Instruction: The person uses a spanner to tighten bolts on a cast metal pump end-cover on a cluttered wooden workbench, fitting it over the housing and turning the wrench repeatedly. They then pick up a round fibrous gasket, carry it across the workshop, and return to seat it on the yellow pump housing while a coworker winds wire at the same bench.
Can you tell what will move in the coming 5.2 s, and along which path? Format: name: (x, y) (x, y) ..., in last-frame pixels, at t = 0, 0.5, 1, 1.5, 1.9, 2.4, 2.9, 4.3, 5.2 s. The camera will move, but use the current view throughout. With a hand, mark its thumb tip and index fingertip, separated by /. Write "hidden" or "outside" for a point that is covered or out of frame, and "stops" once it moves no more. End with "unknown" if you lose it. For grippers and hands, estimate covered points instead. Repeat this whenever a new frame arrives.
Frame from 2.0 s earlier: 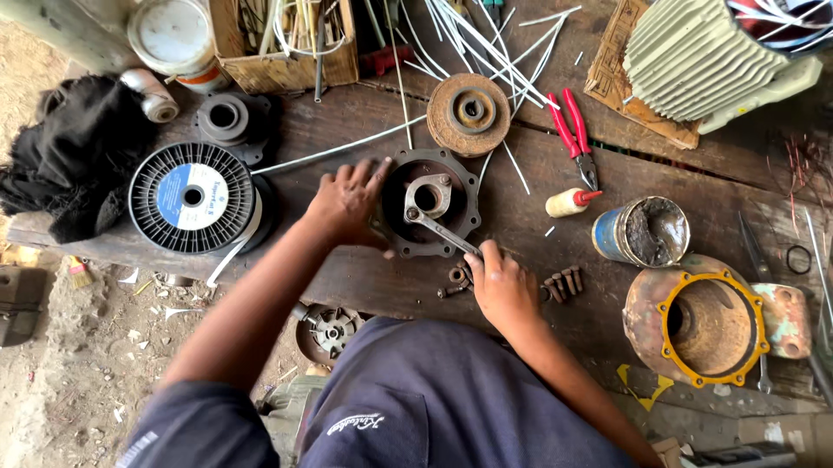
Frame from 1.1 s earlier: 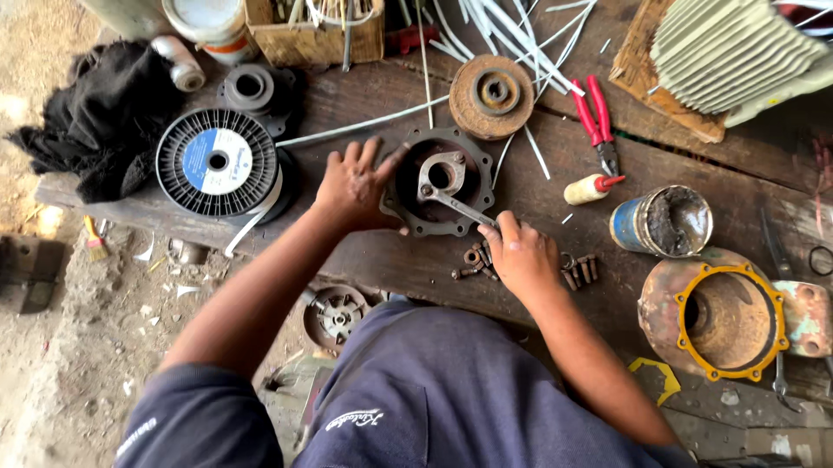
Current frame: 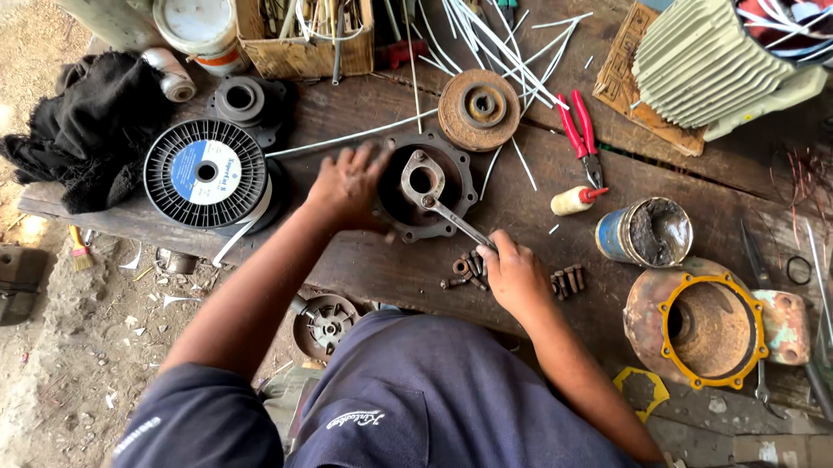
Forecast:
cast metal pump end-cover: (423, 186) (420, 187) (421, 192) (422, 192) (428, 202) (430, 203) (439, 189) (432, 180) (424, 214)
steel ring spanner: (466, 227) (474, 224) (484, 209) (484, 208) (472, 200) (472, 200) (457, 205) (466, 226) (480, 225)
left hand: (393, 242)/(387, 137) (409, 253)/(381, 164) (443, 286)/(415, 212) (402, 253)/(373, 161) (431, 281)/(395, 221) (390, 244)/(370, 227) (451, 275)/(441, 255) (404, 157)/(394, 138) (400, 243)/(391, 247)
right hand: (482, 246)/(494, 245) (489, 238)/(506, 239) (496, 228)/(509, 230) (494, 225)/(510, 228) (480, 219)/(497, 220) (482, 218)/(498, 219) (468, 226)/(487, 224) (477, 246)/(490, 245) (491, 242)/(507, 246)

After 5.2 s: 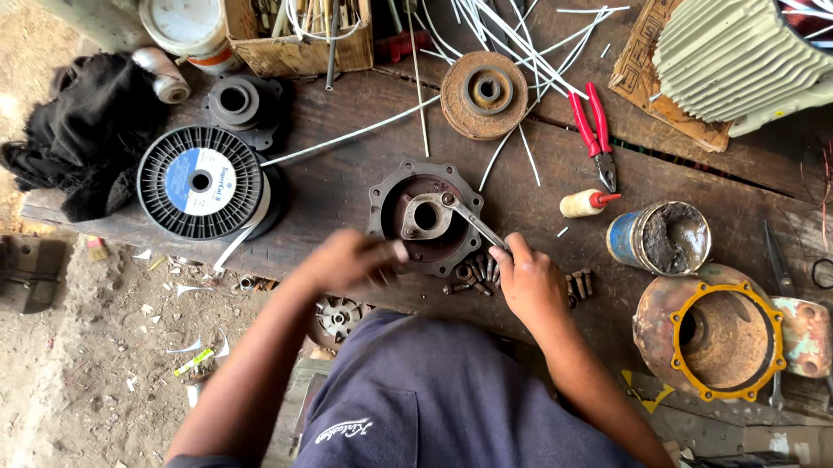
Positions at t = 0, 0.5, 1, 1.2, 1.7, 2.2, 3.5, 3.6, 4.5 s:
cast metal pump end-cover: (426, 218) (421, 219) (447, 201) (448, 200) (426, 208) (421, 211) (411, 222) (413, 223) (411, 201)
steel ring spanner: (484, 230) (474, 223) (469, 225) (468, 224) (458, 246) (472, 256) (483, 245) (483, 247) (495, 228)
left hand: (400, 250)/(392, 252) (376, 212)/(358, 209) (419, 247)/(425, 231) (411, 170)/(392, 163) (387, 221)/(377, 231) (369, 220)/(366, 235) (371, 207)/(354, 210) (371, 210)/(353, 213) (381, 173)/(362, 155)
right hand: (495, 248)/(512, 252) (484, 240)/(500, 238) (479, 243)/(498, 235) (477, 243)/(495, 236) (471, 260)/(490, 256) (485, 272)/(502, 267) (495, 258)/(515, 255) (493, 261)/(512, 257) (499, 251)/(507, 254)

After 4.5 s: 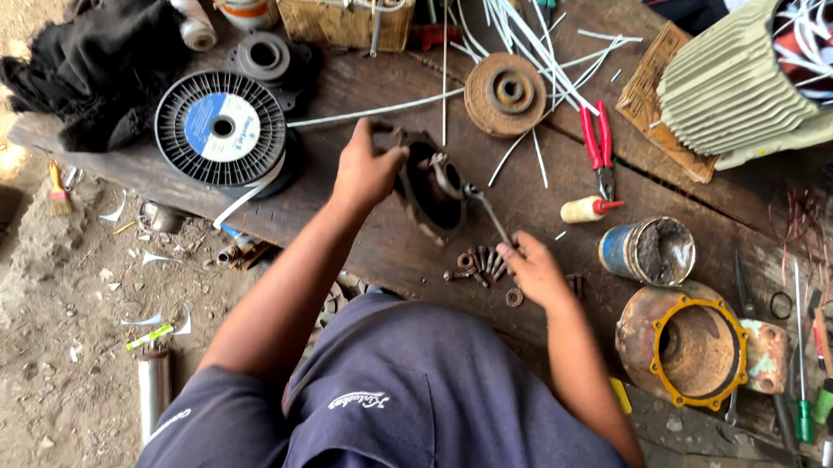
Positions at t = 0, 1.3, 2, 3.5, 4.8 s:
cast metal pump end-cover: (427, 183) (422, 168) (417, 214) (418, 214) (430, 213)
steel ring spanner: (497, 225) (514, 219) (473, 225) (434, 260) (473, 265)
left hand: (403, 150)/(385, 131) (419, 105)/(394, 95) (388, 254)/(363, 237) (374, 268)/(378, 166) (408, 178)/(392, 170)
right hand: (500, 247)/(505, 252) (507, 242)/(507, 242) (485, 242)/(491, 230) (448, 290)/(438, 257) (483, 291)/(477, 260)

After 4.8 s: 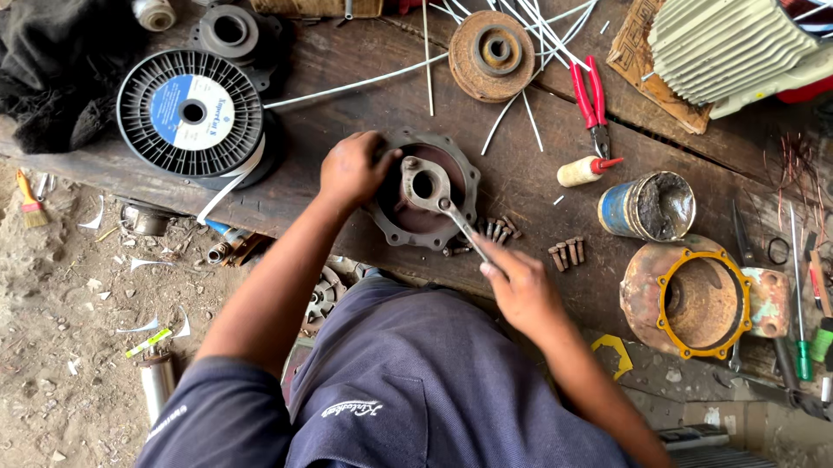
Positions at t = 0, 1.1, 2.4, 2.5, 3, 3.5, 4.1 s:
cast metal pump end-cover: (423, 189) (427, 190) (448, 185) (448, 185) (434, 182) stops
steel ring spanner: (472, 238) (478, 203) (470, 193) (471, 193) (470, 190) (488, 198) (547, 180)
left hand: (397, 153)/(379, 147) (399, 147)/(376, 145) (397, 236)/(421, 129) (399, 237)/(416, 128) (399, 247)/(379, 147) stops
right hand: (485, 263)/(476, 232) (488, 227)/(480, 195) (479, 222)/(468, 187) (480, 222)/(468, 189) (498, 212)/(519, 206) (489, 224)/(503, 198) (548, 204)/(544, 195)

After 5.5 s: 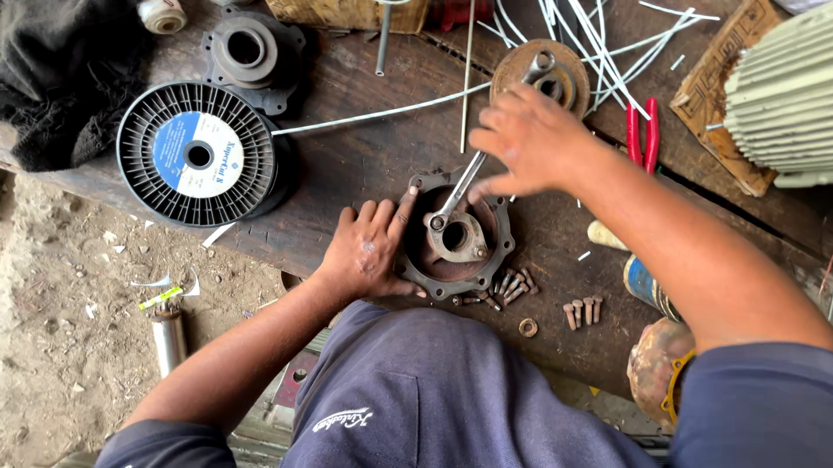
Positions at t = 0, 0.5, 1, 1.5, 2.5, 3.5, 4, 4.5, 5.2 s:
cast metal pump end-cover: (454, 235) (454, 234) (453, 234) (457, 235) (455, 224) (458, 225) (455, 223) (454, 223) (420, 206)
steel ring spanner: (484, 147) (487, 151) (520, 243) (516, 245) (488, 268) (495, 271) (474, 283) (510, 323) (545, 250)
left hand: (417, 300)/(408, 184) (423, 304)/(407, 191) (429, 307)/(389, 203) (428, 309)/(410, 188) (450, 300)/(395, 195) (415, 292)/(422, 178) (430, 293)/(403, 185) (424, 272)/(384, 184) (385, 196)/(369, 163)
right hand: (482, 188)/(485, 140) (477, 193)/(494, 157) (486, 249)/(511, 239) (530, 253)/(545, 241) (504, 288)/(525, 292) (512, 289)/(519, 281) (486, 310)/(492, 318) (507, 320)/(521, 308) (533, 270)/(552, 247)

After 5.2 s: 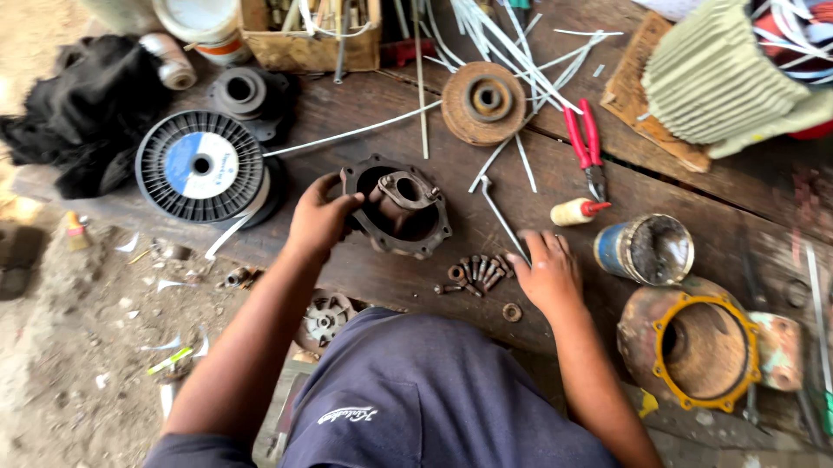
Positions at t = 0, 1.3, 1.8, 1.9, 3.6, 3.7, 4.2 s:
cast metal pump end-cover: (394, 205) (394, 177) (394, 182) (395, 184) (391, 217) stops
left hand: (361, 196)/(348, 174) (334, 167)/(337, 159) (335, 176)/(335, 164) (336, 180)/(335, 166) (354, 236)/(330, 188) (357, 239)/(325, 191) (364, 246)/(321, 235)
right hand: (506, 256)/(520, 232) (452, 184)/(443, 156) (457, 190)/(446, 162) (456, 195)/(446, 165) outside/(707, 446) outside (510, 269)/(496, 241)

